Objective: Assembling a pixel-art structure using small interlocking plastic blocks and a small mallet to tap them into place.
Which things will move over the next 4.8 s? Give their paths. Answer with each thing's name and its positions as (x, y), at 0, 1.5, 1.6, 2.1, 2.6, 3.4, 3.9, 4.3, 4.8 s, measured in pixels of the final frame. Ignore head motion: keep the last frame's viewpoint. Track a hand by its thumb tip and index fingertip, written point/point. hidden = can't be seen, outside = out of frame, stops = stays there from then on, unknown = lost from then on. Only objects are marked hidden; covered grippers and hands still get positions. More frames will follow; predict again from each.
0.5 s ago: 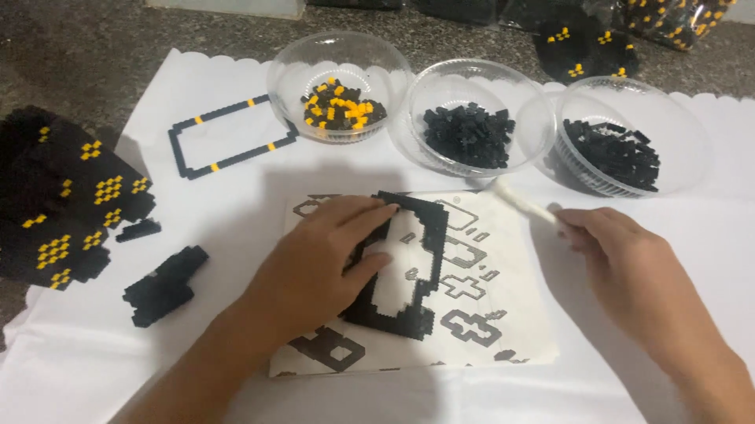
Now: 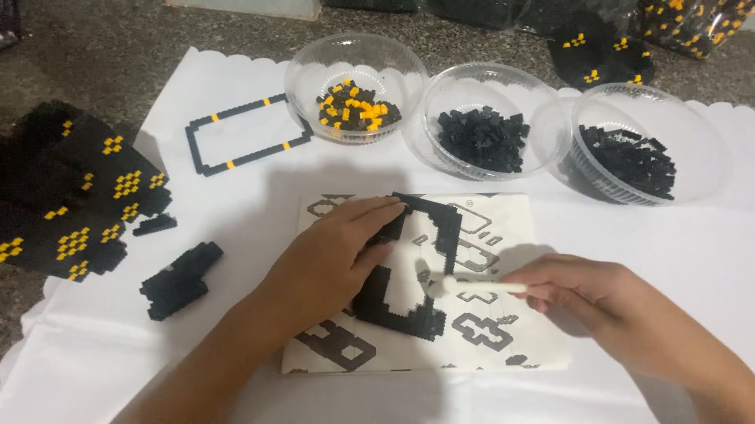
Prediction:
small white mallet: (474, 286) (459, 299) (426, 311) (449, 347) (446, 337) (502, 295) (448, 341) (452, 338) (461, 360)
thick black block frame: (409, 266) (413, 299) stops
left hand: (388, 245)/(398, 206) (377, 249)/(394, 226) stops
right hand: (542, 290)/(507, 289) (513, 307)/(472, 302) (507, 314)/(463, 299) (526, 330)/(476, 326) (529, 330)/(481, 321) (571, 302)/(532, 297) (530, 333)/(489, 336) (529, 338)/(489, 332) (542, 352)/(514, 352)

